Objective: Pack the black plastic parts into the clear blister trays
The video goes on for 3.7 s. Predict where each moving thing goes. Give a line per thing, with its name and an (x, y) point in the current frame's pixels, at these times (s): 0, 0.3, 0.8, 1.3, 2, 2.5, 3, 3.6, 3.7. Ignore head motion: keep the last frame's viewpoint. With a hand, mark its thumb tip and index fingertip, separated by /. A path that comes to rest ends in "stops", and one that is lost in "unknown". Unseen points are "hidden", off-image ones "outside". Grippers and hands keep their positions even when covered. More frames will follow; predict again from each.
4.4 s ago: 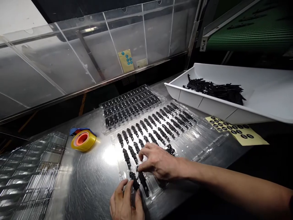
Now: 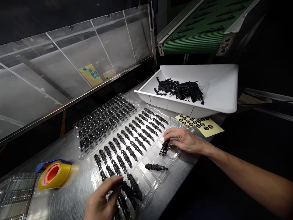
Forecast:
bunch of black plastic parts: (165, 147) (165, 147) (163, 148) (144, 163) (156, 155) (162, 151) (161, 165) (157, 161) (157, 161)
black plastic part: (129, 193) (134, 182) (140, 179) hidden hidden hidden hidden hidden hidden
black plastic part: (157, 167) (157, 167) (157, 167) (139, 178) (142, 170) (141, 167) hidden hidden hidden
left hand: (122, 182)/(125, 176) (129, 168)/(131, 161) (135, 171)/(136, 165) (148, 173)/(144, 171) (139, 173)/(140, 173) (147, 170)/(146, 168) (146, 163)/(147, 163) stops
right hand: (170, 142)/(164, 143) (169, 141)/(165, 142) (167, 142)/(163, 143) (146, 165)/(140, 159) (162, 154)/(158, 151) (159, 147)/(157, 147) (143, 160)/(154, 153) (153, 157)/(152, 156) (154, 159)/(153, 159)

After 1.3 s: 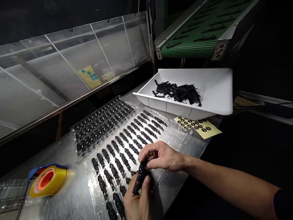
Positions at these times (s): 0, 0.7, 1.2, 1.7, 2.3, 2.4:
bunch of black plastic parts: (144, 166) (155, 157) (161, 153) (161, 168) (156, 164) (156, 164)
black plastic part: (139, 182) (142, 174) (140, 170) hidden hidden hidden
left hand: (147, 177)/(143, 175) (139, 177)/(140, 177) (147, 173)/(145, 171) (146, 166)/(146, 166) stops
right hand: (146, 168)/(140, 162) (162, 156)/(157, 153) (159, 150)/(157, 149) (142, 163)/(153, 156) (153, 160)/(152, 159) (153, 162)/(152, 162)

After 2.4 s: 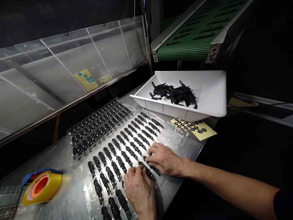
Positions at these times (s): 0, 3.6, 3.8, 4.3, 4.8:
handful of black plastic parts: hidden (157, 150) (160, 142) (165, 140) (167, 140)
left hand: (140, 171)/(141, 169) (152, 154)/(146, 150) unknown
right hand: (150, 165)/(149, 165) (154, 153)/(152, 149) (156, 148)/(154, 144) (161, 142)/(157, 141) (164, 141)/(159, 139)

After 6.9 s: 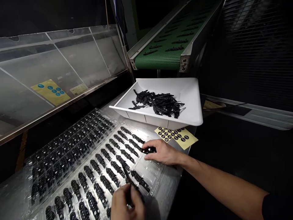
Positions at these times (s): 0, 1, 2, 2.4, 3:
handful of black plastic parts: (149, 150) (151, 147) (159, 158) (154, 159) (165, 146)
right hand: (144, 160)/(140, 150) (147, 150)/(145, 147) (162, 161)/(151, 160) (159, 162)/(149, 161) (164, 151)/(158, 142)

